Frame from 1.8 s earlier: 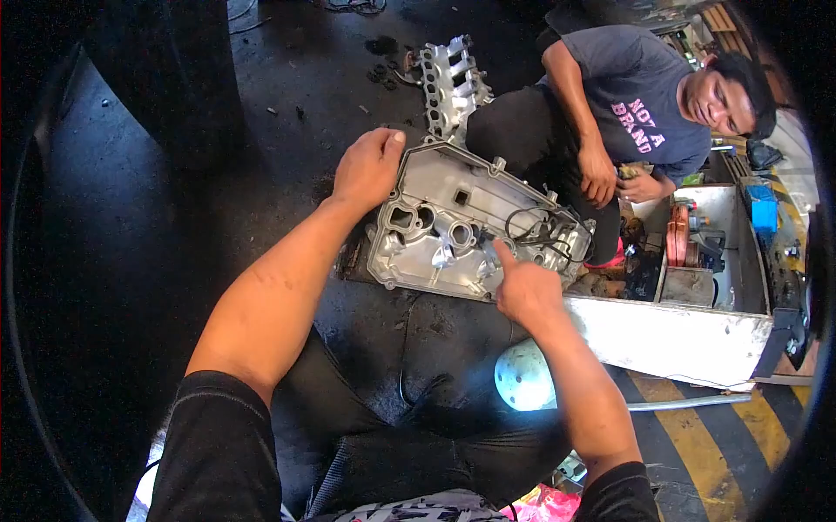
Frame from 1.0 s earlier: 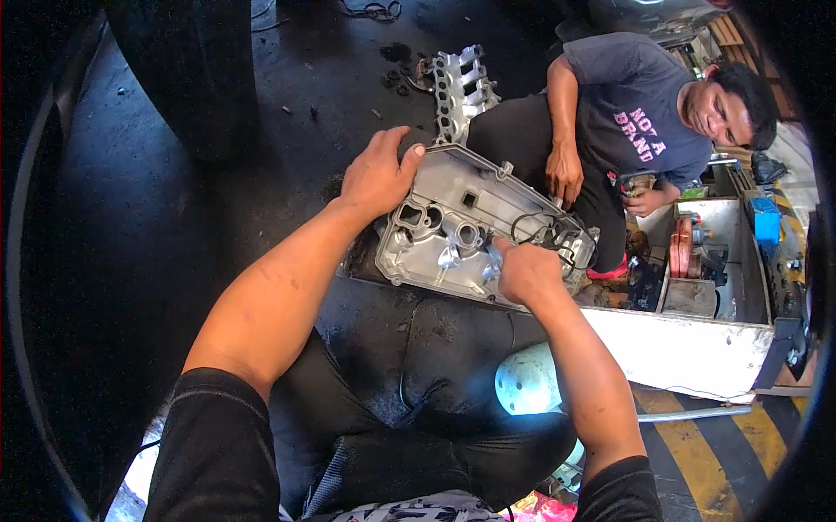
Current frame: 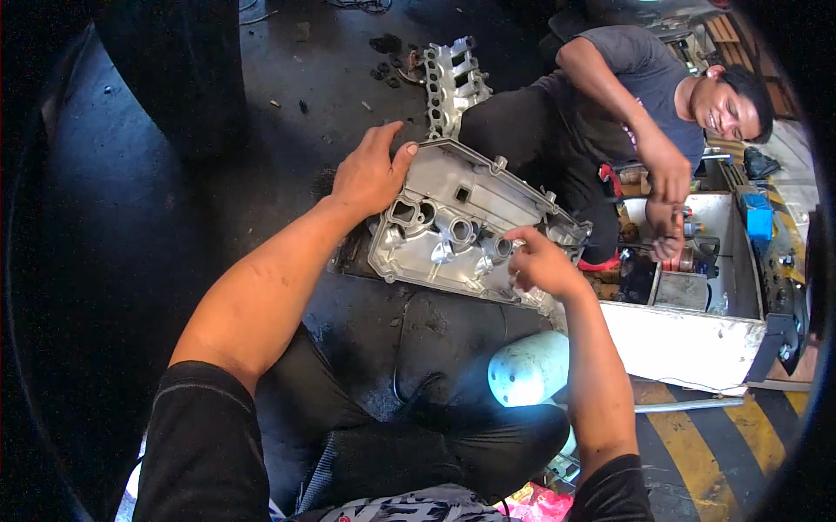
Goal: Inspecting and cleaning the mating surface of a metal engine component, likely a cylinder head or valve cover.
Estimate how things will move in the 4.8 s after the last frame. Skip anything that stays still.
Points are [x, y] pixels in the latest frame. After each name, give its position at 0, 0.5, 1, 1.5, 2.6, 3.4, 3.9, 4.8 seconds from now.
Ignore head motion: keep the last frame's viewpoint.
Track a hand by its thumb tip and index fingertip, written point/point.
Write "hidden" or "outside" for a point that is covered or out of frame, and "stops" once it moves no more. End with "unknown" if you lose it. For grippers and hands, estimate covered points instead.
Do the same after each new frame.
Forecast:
right hand: [513, 262]/[508, 243] [517, 263]/[515, 248] [489, 255]/[486, 226] [491, 256]/[478, 239] [521, 258]/[515, 242] [517, 236]/[514, 244] [491, 258]/[484, 233] [492, 255]/[487, 225]

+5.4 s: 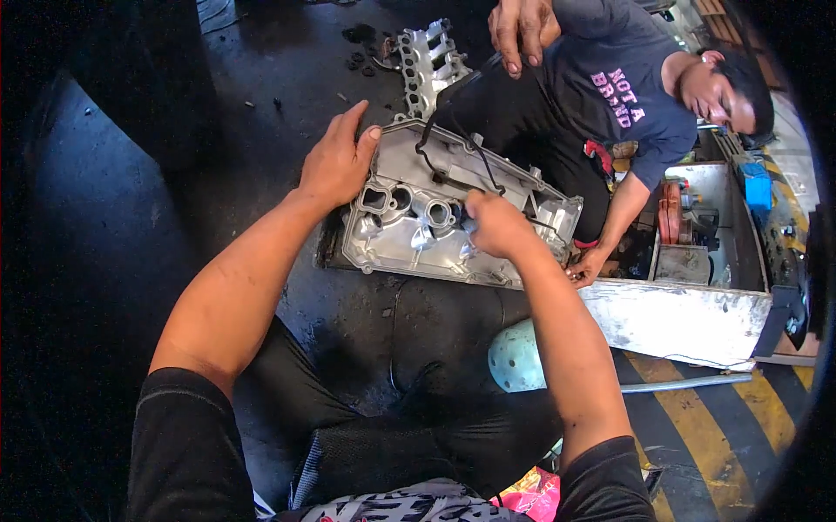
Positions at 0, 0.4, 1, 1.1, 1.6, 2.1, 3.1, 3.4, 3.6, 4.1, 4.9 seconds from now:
black rubber gasket: [481, 159] [481, 159] [481, 159] [481, 159] [481, 159] [481, 159] [481, 159] [481, 159] [481, 159] [481, 159] [477, 221]
left hand: [375, 130]/[362, 103] [375, 129]/[363, 105] [369, 129]/[350, 101] [359, 125]/[340, 96] [449, 288]/[444, 280] [468, 259]/[447, 211] [214, 390]/[199, 369] [252, 356]/[229, 329] [258, 365]/[231, 339] [288, 343]/[266, 318] [345, 236]/[331, 227]
right hand: [483, 235]/[478, 211] [522, 248]/[530, 227] [431, 352]/[437, 348] [413, 363]/[417, 367] [399, 387]/[389, 371] [397, 383]/[369, 366] [392, 366]/[377, 362] [397, 363]/[380, 358] [398, 362]/[377, 357] [426, 264]/[423, 256] [390, 279]/[389, 273]

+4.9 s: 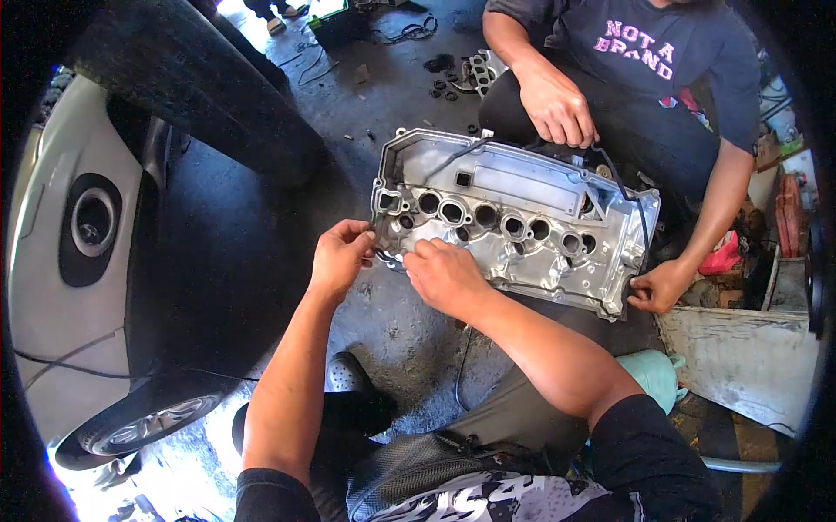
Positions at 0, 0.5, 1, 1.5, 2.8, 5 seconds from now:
black rubber gasket: [507, 222] [518, 217] [528, 213] [528, 213] [527, 222] [518, 224]
left hand: [379, 236]/[375, 230] [374, 234]/[374, 208] [398, 197]/[409, 187] [405, 178]/[406, 188] [388, 182]/[386, 176] [397, 153]/[390, 150]
right hand: [414, 276]/[414, 270] [400, 266]/[406, 269] [411, 262]/[413, 251] [428, 264]/[432, 260] [428, 285]/[434, 281] [415, 210]/[422, 200]

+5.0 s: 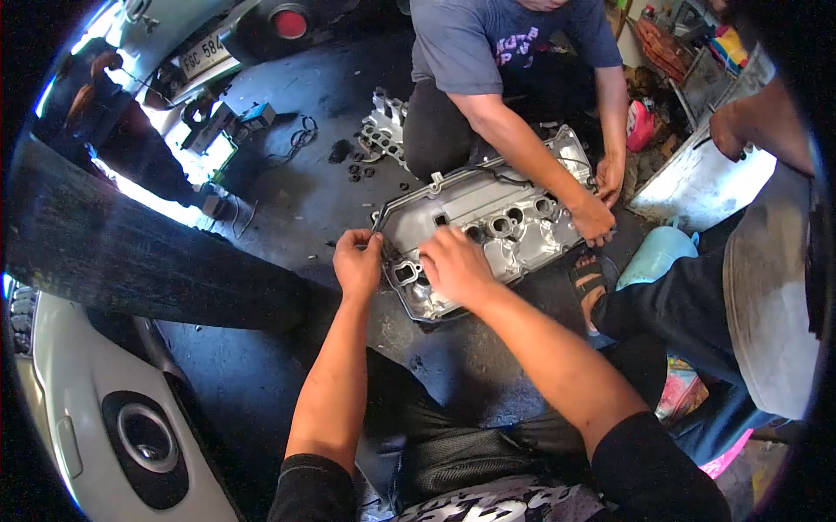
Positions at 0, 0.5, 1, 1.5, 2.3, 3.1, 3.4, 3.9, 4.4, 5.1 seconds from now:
left hand: [377, 235]/[368, 238] [375, 238]/[370, 241] [384, 256]/[378, 254] [382, 265]/[374, 259] [398, 257]/[389, 255] [398, 258]/[387, 259] [391, 257]/[376, 255] [373, 239]/[364, 240] [373, 230]/[365, 234] [377, 231]/[369, 234]
right hand: [425, 266]/[425, 255] [396, 200]/[389, 195] [388, 208]/[378, 208] [396, 203]/[394, 196] [472, 208]/[462, 193] [454, 167]/[449, 168] [442, 164]/[437, 157] [446, 186]/[443, 183] [440, 189]/[440, 181] [395, 206]/[397, 202]

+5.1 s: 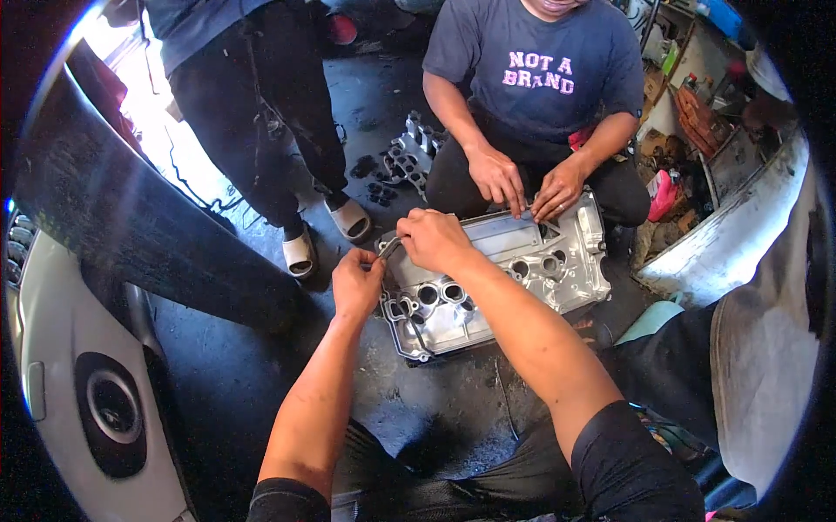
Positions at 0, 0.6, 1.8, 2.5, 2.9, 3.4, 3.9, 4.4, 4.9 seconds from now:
left hand: [381, 259]/[372, 261] [377, 263]/[371, 262] [382, 275]/[372, 286] [375, 264]/[374, 264] [378, 264]/[376, 265] [387, 289]/[382, 286] [389, 301]/[387, 296] [387, 310]/[386, 306] [405, 337]/[394, 327]
right hand: [403, 238]/[407, 235] [398, 238]/[401, 233] [400, 240]/[400, 236] [399, 258]/[405, 252] [394, 331]/[398, 315] [387, 338]/[390, 322] [410, 357]/[410, 346] [400, 355]/[401, 350] [413, 359]/[414, 354]

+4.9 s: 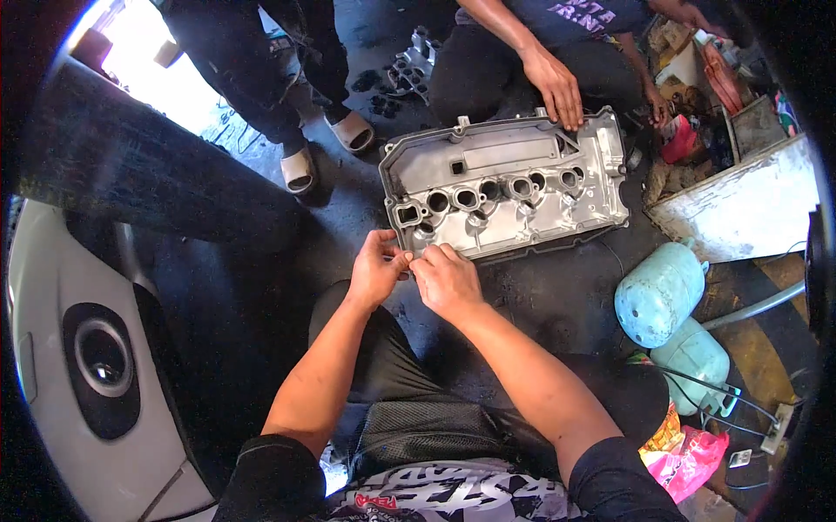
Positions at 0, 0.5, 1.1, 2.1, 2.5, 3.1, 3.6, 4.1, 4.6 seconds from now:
left hand: [406, 249]/[395, 239] [414, 265]/[401, 260] [416, 269]/[399, 259] [430, 267]/[412, 265] [430, 267]/[413, 267] [469, 297]/[461, 289] [518, 247]/[506, 240] [515, 249]/[509, 240] [523, 244]/[521, 227]
right hand: [415, 273]/[416, 267] [539, 264]/[538, 256] [540, 243]/[544, 236] [541, 240]/[538, 231] [543, 238]/[535, 232] [537, 238]/[537, 230] [542, 241]/[545, 230] [533, 235]/[532, 228] [596, 214]/[598, 213]

